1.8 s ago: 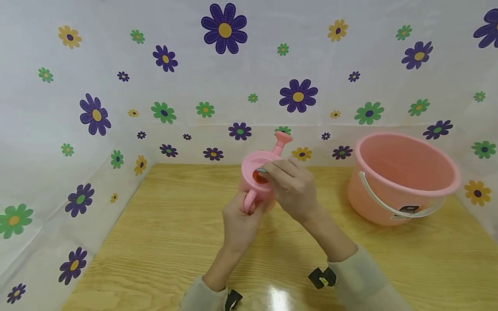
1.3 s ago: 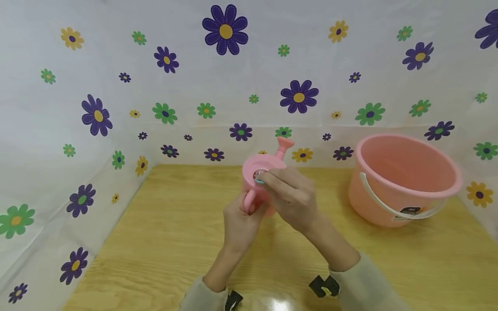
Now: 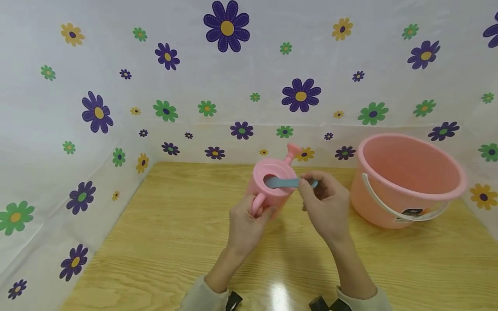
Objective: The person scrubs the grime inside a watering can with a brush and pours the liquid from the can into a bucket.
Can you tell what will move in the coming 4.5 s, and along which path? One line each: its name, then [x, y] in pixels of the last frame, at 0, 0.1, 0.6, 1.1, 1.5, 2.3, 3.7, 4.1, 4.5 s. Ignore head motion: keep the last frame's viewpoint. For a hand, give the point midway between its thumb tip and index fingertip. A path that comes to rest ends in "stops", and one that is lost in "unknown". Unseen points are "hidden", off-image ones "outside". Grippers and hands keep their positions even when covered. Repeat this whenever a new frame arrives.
pink watering can: [270, 187] [269, 187] [271, 186] [272, 188] [276, 189] [280, 192] stops
blue scrub brush: [286, 183] [285, 183] [287, 183] [291, 181] [295, 180] [300, 182] [308, 178] stops
left hand: [258, 208] [257, 207] [260, 207] [261, 208] [263, 209] [267, 214] stops
right hand: [290, 178] [286, 182] [290, 184] [294, 184] [300, 181] [303, 176] [312, 164] [305, 169] [307, 170]

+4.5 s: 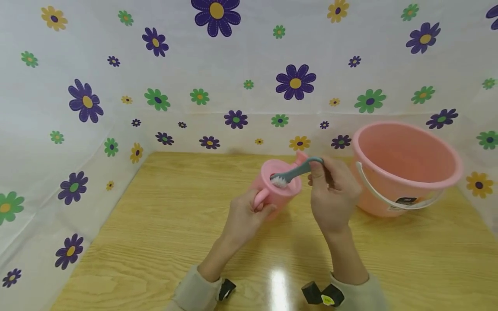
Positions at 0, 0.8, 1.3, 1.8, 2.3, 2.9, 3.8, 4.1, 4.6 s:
blue scrub brush: [296, 171] [309, 171] [304, 173] [305, 171] [301, 174] [311, 172] [301, 171] [310, 169] [306, 170]
right hand: [298, 161] [315, 156] [309, 160] [313, 156] [306, 162] [323, 153] [310, 158] [323, 152] [314, 157]

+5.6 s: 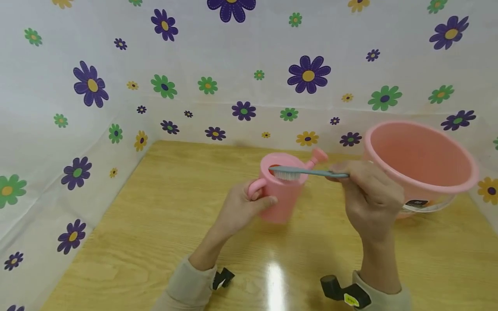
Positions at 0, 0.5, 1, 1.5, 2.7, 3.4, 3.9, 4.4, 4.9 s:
pink watering can: [281, 185] [272, 177] [265, 173] [264, 171] [254, 165] [252, 164] [251, 165] [248, 162] [243, 160]
blue scrub brush: [309, 172] [304, 164] [301, 167] [309, 168] [322, 180] [313, 188] stops
left hand: [257, 197] [252, 191] [250, 188] [251, 186] [242, 182] [242, 181] [239, 181] [236, 180] [235, 177]
right hand: [324, 168] [317, 171] [312, 178] [310, 188] [315, 193] [302, 205] [305, 208] stops

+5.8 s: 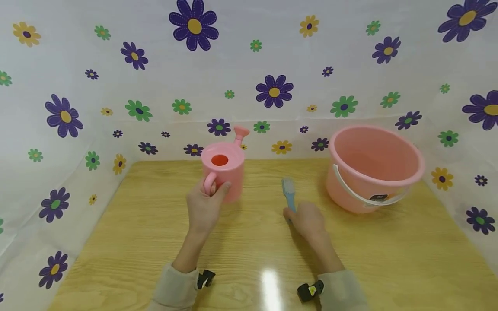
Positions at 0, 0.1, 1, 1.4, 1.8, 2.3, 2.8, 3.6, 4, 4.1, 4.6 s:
pink watering can: [224, 170] [225, 170] [252, 167] [266, 165] [285, 152] [309, 137] [317, 129] [318, 125] [320, 125] stops
left hand: [217, 187] [218, 185] [241, 181] [254, 179] [271, 168] [300, 157] [312, 150] [316, 145] stops
right hand: [281, 211] [281, 209] [368, 140] [392, 139] [392, 146] [390, 150] [394, 144] stops

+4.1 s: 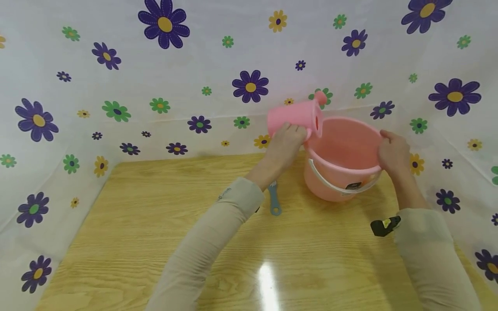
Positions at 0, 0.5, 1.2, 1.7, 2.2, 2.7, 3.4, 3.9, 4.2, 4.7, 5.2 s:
pink watering can: [296, 119] [298, 118] [301, 116] [304, 116] [305, 116] [306, 116] [310, 114] [313, 115] [313, 114] [318, 115] [318, 115]

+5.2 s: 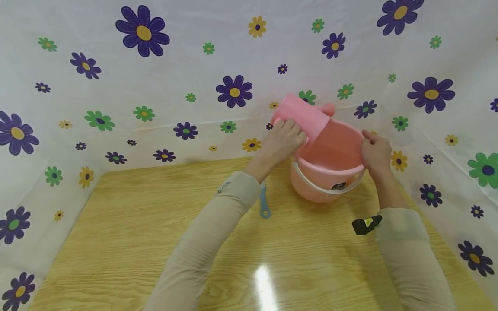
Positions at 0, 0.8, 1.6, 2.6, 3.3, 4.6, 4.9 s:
pink watering can: [302, 117] [302, 113] [306, 109] [312, 104] [311, 105] [318, 115] [319, 120]
left hand: [286, 139] [286, 136] [288, 131] [291, 126] [291, 129] [294, 135] [294, 137]

